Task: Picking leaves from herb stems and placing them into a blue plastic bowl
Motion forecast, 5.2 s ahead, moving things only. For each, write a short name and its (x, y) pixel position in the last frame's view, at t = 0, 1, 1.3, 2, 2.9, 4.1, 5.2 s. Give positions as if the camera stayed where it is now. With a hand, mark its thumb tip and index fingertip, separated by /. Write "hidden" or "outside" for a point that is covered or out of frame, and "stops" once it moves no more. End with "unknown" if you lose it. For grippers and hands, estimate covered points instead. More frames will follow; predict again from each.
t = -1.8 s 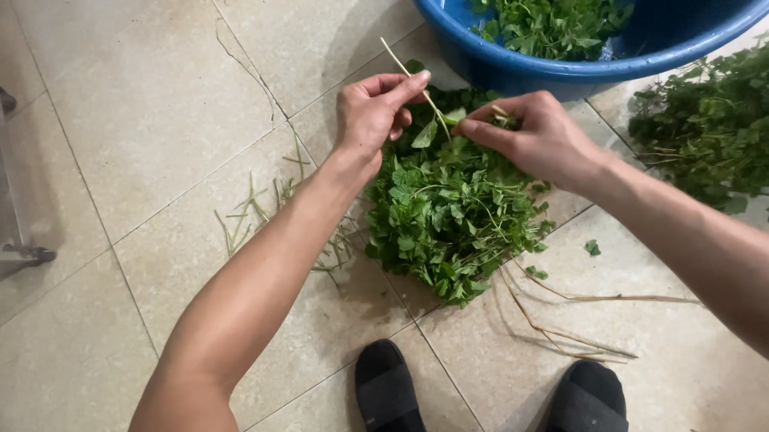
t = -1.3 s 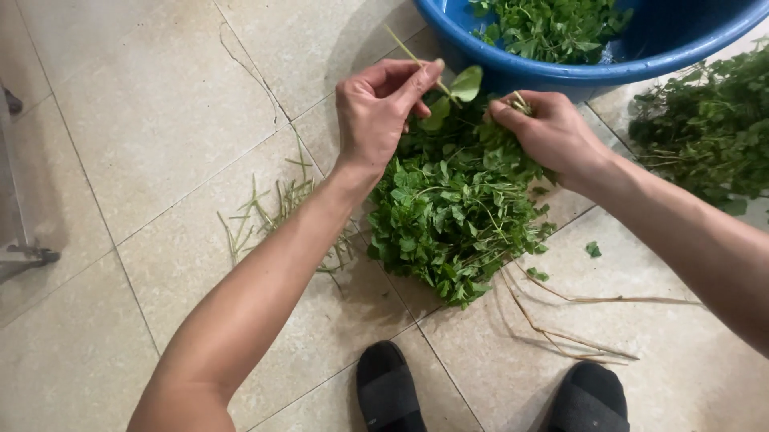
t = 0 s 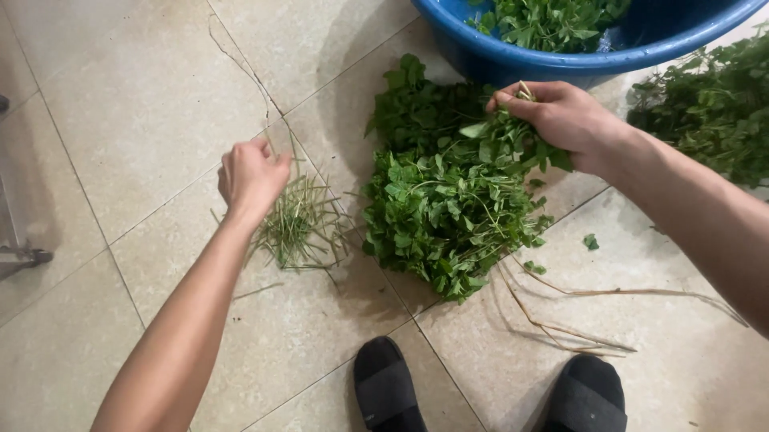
bunch of picked herb leaves: (519, 134) (517, 140) (508, 130) (508, 140) (504, 150) (516, 25) hidden
left hand: (286, 153)/(284, 168) (449, 126)/(453, 121) (453, 132)/(454, 126) (466, 122)/(467, 122) (463, 115)/(462, 109) (361, 85)/(363, 80) (474, 213)/(486, 222)
right hand: (500, 96)/(487, 112) (479, 113)/(480, 127) (482, 89)/(473, 97) (471, 118)/(470, 119) (468, 151)/(466, 157) outside (586, 8)/(587, 6)

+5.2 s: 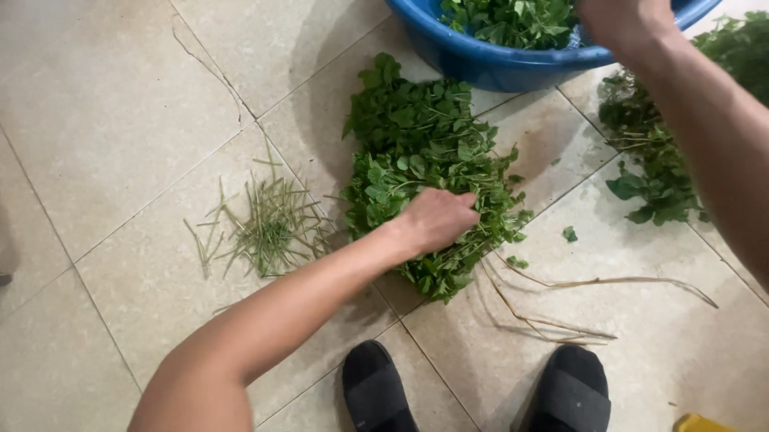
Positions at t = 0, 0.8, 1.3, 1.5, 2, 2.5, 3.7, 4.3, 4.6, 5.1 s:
thin herb sprig: hidden (423, 116) (433, 127) hidden hidden hidden hidden hidden hidden hidden
small leafy herb sprig: hidden hidden hidden hidden hidden (441, 149) (415, 118) hidden hidden hidden
small bunch of picked herb leaves: hidden hidden hidden hidden hidden hidden hidden (462, 136) (465, 142) (470, 152)
left hand: (456, 218)/(468, 227) (434, 110)/(424, 109) (436, 128)/(435, 120) (363, 179)/(361, 157) (297, 219)/(280, 217) (442, 155)/(438, 142) (408, 100)/(402, 102) (403, 118)/(398, 114) (277, 217)/(274, 218) (434, 176)/(431, 177)
right hand: (557, 14)/(558, 12) (443, 123)/(430, 123) (438, 136)/(436, 148) (471, 165)/(471, 171) (475, 166)/(477, 161) (446, 135)/(456, 136) (457, 86)/(453, 102) (446, 112)/(438, 122) (456, 142)/(454, 152) (459, 136)/(461, 147)

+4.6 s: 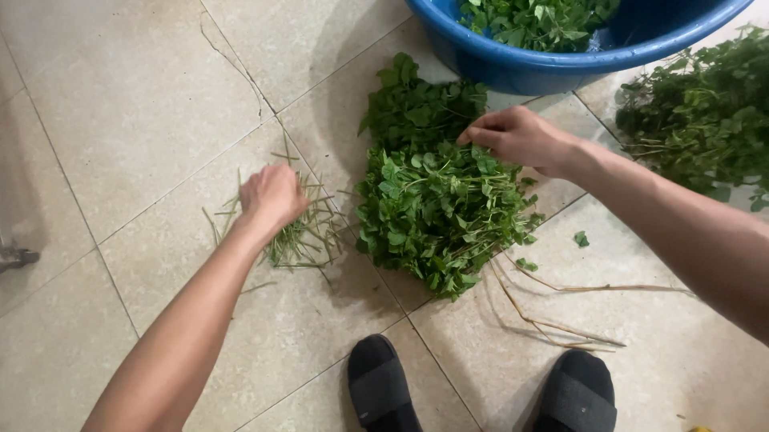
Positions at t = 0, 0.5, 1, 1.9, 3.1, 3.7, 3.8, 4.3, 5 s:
short leafy herb sprig: hidden (449, 165) (449, 111) (462, 118) hidden hidden hidden hidden hidden
herb sprig with pale stem: hidden hidden hidden hidden (465, 118) (451, 116) (451, 115) (450, 110) (440, 112)
small bunch of picked herb leaves: (483, 137) (487, 147) hidden hidden (522, 101) (489, 109) (488, 110) (496, 100) (499, 102)
left hand: (295, 205)/(292, 207) (449, 171)/(447, 173) (446, 127)/(441, 120) (462, 115)/(459, 105) (459, 130)/(464, 123) (453, 92)/(444, 87) (455, 93)/(445, 88) (455, 87)/(439, 83) (435, 79)/(427, 76)
right hand: (473, 137)/(471, 147) (476, 131)/(478, 143) (472, 118)/(466, 120) (463, 124)/(459, 135) (503, 92)/(497, 102) (451, 124)/(454, 124) (453, 129)/(451, 129) (477, 101)/(465, 109) (473, 107)/(462, 115)

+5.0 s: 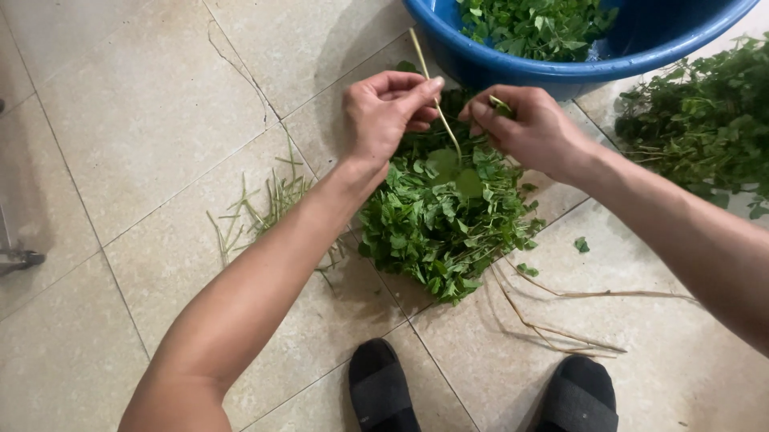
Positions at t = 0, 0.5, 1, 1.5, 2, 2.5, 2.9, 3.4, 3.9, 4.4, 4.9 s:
herb sprig with pale stem: (442, 118) (434, 98) (384, 93) hidden hidden hidden hidden hidden hidden hidden hidden
long curved herb sprig: hidden hidden hidden hidden hidden hidden hidden hidden (450, 113) (452, 130) (455, 139)
small bunch of picked herb leaves: (500, 108) (490, 130) (506, 142) (507, 140) (512, 123) (516, 95) (503, 120) (530, 122) (537, 122) (516, 105) (516, 107)
left hand: (438, 85)/(430, 83) (424, 77)/(418, 72) (380, 116)/(383, 116) (437, 158)/(444, 159) (497, 133)/(500, 143) (471, 109)/(476, 111) (484, 107)/(479, 101) (472, 186)/(471, 190) (454, 113)/(453, 119) (460, 131)/(458, 125) (466, 134)/(468, 130)
right hand: (475, 113)/(464, 120) (463, 135)/(456, 150) (504, 109)/(487, 125) (500, 96)/(496, 119) (499, 87)/(494, 100) (530, 52)/(519, 67) (485, 92)/(473, 105) (502, 100)/(483, 107) (505, 96)/(487, 104) (472, 108)/(469, 122) (470, 109)/(455, 123)

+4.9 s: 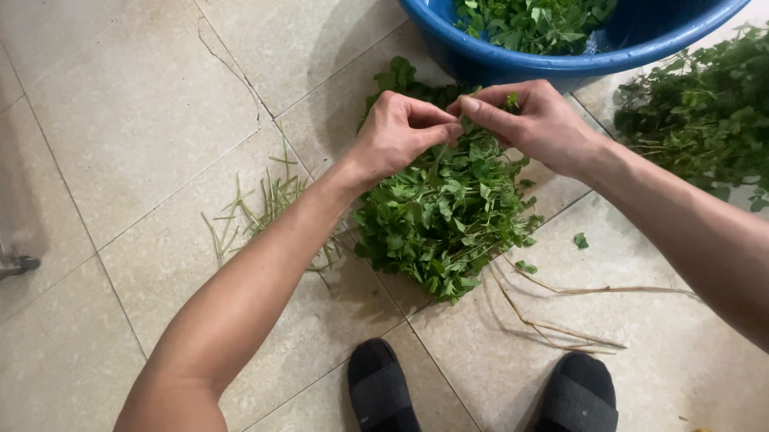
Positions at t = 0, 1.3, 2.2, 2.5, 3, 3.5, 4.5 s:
long curved herb sprig: (449, 138) (447, 113) (433, 100) (416, 92) (415, 87) (412, 73) (317, 85)
small bunch of picked herb leaves: (512, 104) (478, 116) (492, 109) (489, 137) (489, 139) (505, 95) (518, 121)
left hand: (461, 133)/(463, 129) (451, 86)/(446, 75) (427, 75)/(422, 60) (412, 62)/(406, 50) (410, 56)/(402, 44) (410, 53)/(404, 39) (327, 97)/(328, 93)
right hand: (464, 108)/(450, 121) (459, 107)/(455, 122) (467, 121)/(446, 115) (460, 159)/(456, 172) (456, 159)/(449, 166) (500, 96)/(486, 101) (503, 86)/(495, 97)

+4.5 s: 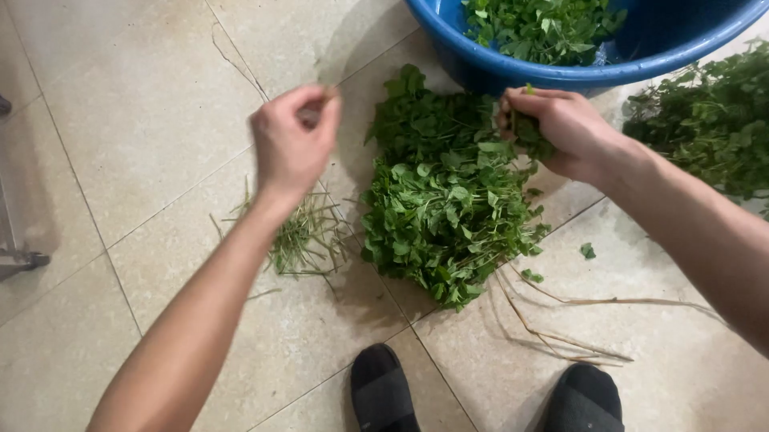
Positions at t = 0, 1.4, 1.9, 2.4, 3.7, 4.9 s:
long herb sprig with broad leaves: hidden (444, 143) (443, 156) (453, 154) (449, 123) (423, 98)
small bunch of picked herb leaves: (526, 130) (524, 116) (515, 99) (503, 112) (487, 123) (495, 125)
left hand: (338, 103)/(340, 99) (455, 122)/(449, 113) (452, 128)/(451, 122) (468, 131)/(469, 130) (450, 108)/(443, 95) (425, 79)/(418, 72)
right hand: (512, 95)/(504, 106) (492, 113)/(492, 129) (488, 86)/(477, 114) (468, 113)/(456, 119) (471, 130)/(462, 134) (466, 130)/(456, 131)

